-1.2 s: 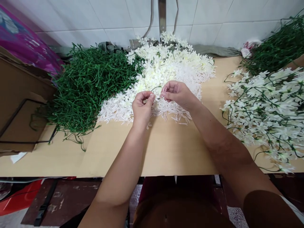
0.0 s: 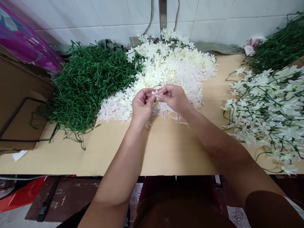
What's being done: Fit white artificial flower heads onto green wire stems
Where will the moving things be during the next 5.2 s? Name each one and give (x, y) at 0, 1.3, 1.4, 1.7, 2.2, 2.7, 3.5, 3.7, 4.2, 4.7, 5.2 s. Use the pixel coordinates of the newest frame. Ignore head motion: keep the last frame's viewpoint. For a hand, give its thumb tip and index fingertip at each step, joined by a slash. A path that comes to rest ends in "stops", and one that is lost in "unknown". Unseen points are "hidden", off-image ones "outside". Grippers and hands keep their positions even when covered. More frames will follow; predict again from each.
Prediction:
forked green wire stem: (156, 87) (156, 87) (156, 87) (150, 91) (137, 103) (156, 114) (156, 112) (156, 111) (155, 113) (155, 113) (158, 112)
white artificial flower head: (156, 94) (164, 90) (167, 89) (163, 98) (157, 100) (161, 95) (162, 97) (161, 97) (161, 101) stops
left hand: (160, 94)/(155, 92) (154, 98)/(154, 96) (153, 101)/(155, 97) (151, 98)/(153, 97) (130, 87)/(129, 87) (165, 98)/(159, 103) (162, 97)/(160, 102) (162, 96)/(159, 104) (162, 95)/(155, 105) stops
right hand: (153, 96)/(158, 96) (156, 93)/(165, 91) (159, 92)/(168, 90) (161, 98)/(167, 94) (154, 105)/(159, 100) (161, 95)/(164, 94) (161, 97)/(165, 94) (158, 100)/(164, 95) (155, 106)/(161, 101) (156, 107)/(161, 101) (154, 104)/(161, 101)

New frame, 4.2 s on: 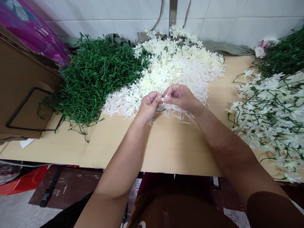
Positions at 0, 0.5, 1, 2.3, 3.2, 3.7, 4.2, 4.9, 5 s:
forked green wire stem: (160, 110) (160, 111) (163, 110) (157, 134) stops
white artificial flower head: (166, 99) (164, 100) (164, 99) (170, 128) stops
white artificial flower head: hidden hidden hidden hidden (165, 93) (164, 93) (154, 91) (161, 94) (161, 94)
left hand: (167, 93)/(159, 103) (166, 94)/(159, 106) (165, 93)/(159, 105) (153, 83)/(154, 95) (164, 93)/(163, 99) (164, 92)/(162, 94) (158, 89)/(154, 88) (161, 95)/(160, 92) (162, 95)/(160, 92)
right hand: (160, 103)/(166, 99) (161, 104)/(166, 99) (159, 102)/(165, 99) (164, 108)/(161, 104) (166, 98)/(167, 92) (164, 96)/(168, 92) (168, 102)/(164, 105) (168, 92)/(169, 92) (168, 92)/(169, 93)

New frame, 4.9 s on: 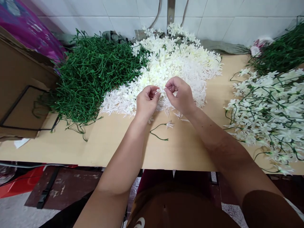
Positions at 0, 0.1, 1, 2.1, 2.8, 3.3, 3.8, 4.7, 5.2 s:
forked green wire stem: (156, 131) (156, 131) (156, 131) (156, 131) (156, 131) (166, 117) (171, 110) (166, 110) (164, 110)
white artificial flower head: (170, 125) (170, 125) (170, 125) (170, 125) (170, 125) (175, 119) (181, 112) (179, 117) (170, 124)
white artificial flower head: (160, 92) (160, 92) (163, 90) (166, 91) (165, 146) (172, 123) (177, 100) (180, 99) (181, 98)
left hand: (160, 93)/(159, 89) (161, 92)/(159, 89) (165, 92)/(161, 89) (167, 90)/(163, 91) (161, 86)/(158, 90) (174, 99)/(171, 102) (176, 99)/(172, 106) (174, 94)/(168, 106) (175, 97)/(173, 107)
right hand: (167, 89)/(168, 90) (167, 89)/(167, 91) (162, 91)/(166, 91) (164, 89)/(171, 89) (164, 142)/(166, 144) (172, 122)/(176, 124) (175, 99)/(180, 99) (182, 99)/(183, 100) (184, 98)/(184, 101)

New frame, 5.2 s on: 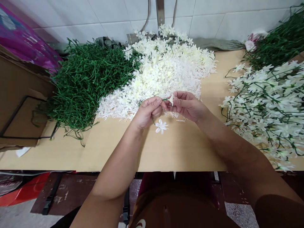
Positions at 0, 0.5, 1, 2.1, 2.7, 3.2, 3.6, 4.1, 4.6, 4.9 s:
forked green wire stem: (156, 113) (159, 116) (158, 118) (158, 122) (160, 122) (160, 124) (163, 125) (216, 91) hidden hidden
white artificial flower head: (161, 127) (173, 118) (170, 121) (169, 126) (170, 127) (171, 129) (173, 128) hidden hidden hidden
white artificial flower head: (171, 99) (168, 103) (168, 104) (167, 108) (170, 106) (170, 109) (170, 112) (223, 91) hidden hidden
left hand: (165, 99)/(165, 108) (168, 101)/(163, 110) (168, 100)/(162, 113) (172, 106)/(163, 115) (172, 104)/(162, 115) (173, 106)/(163, 115) (174, 112)/(165, 119) (166, 97)/(170, 102) (161, 95)/(163, 103) (152, 93)/(156, 101)
right hand: (173, 99)/(175, 102) (168, 102)/(172, 105) (168, 103)/(171, 105) (167, 108)/(171, 109) (171, 105)/(171, 107) (171, 110)/(172, 108) (169, 117)/(171, 112) (219, 94)/(230, 94) unknown

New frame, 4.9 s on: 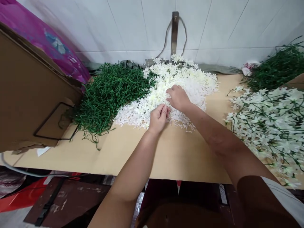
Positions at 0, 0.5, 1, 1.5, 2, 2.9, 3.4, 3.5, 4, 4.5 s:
white artificial flower head: hidden (173, 93) (167, 106) (164, 106) (166, 107) (171, 112) (175, 114) (174, 114) (170, 109) (173, 112)
left hand: (167, 106)/(169, 112) (166, 104)/(168, 108) (168, 103)/(164, 108) (167, 102)/(161, 109) (167, 104)/(162, 108) (170, 111)/(170, 110) (177, 120)/(174, 113) (175, 117)/(174, 113) (171, 106)/(169, 108) (174, 110)/(172, 109)
right hand: (168, 98)/(166, 94) (173, 95)/(174, 92) (170, 106)/(171, 105) (177, 119)/(175, 120) (173, 120)/(171, 123) (177, 110)/(176, 110) (178, 109)/(178, 109) (178, 109)/(178, 109) (176, 108)/(178, 110) (176, 109)/(176, 113)

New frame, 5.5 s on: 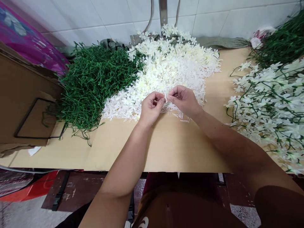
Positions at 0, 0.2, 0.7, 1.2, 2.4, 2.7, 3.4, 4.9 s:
white artificial flower head: (166, 98) (166, 98) (125, 83) (121, 71) (145, 68) (151, 85) (146, 91) (176, 115)
forked green wire stem: hidden hidden hidden hidden (139, 73) (142, 80) (142, 79) (179, 100)
left hand: (168, 98)/(164, 100) (167, 99)/(164, 100) (165, 105)/(163, 108) (166, 105)/(167, 107) (129, 80)/(140, 80) (138, 82)/(142, 82) (140, 82)/(143, 88) (178, 103)/(174, 110)
right hand: (164, 99)/(170, 96) (163, 99)/(169, 96) (131, 81)/(132, 83) (127, 70)/(123, 70) (142, 65)/(147, 61) (144, 85)/(155, 82) (141, 95)/(149, 92) (177, 114)/(181, 117)

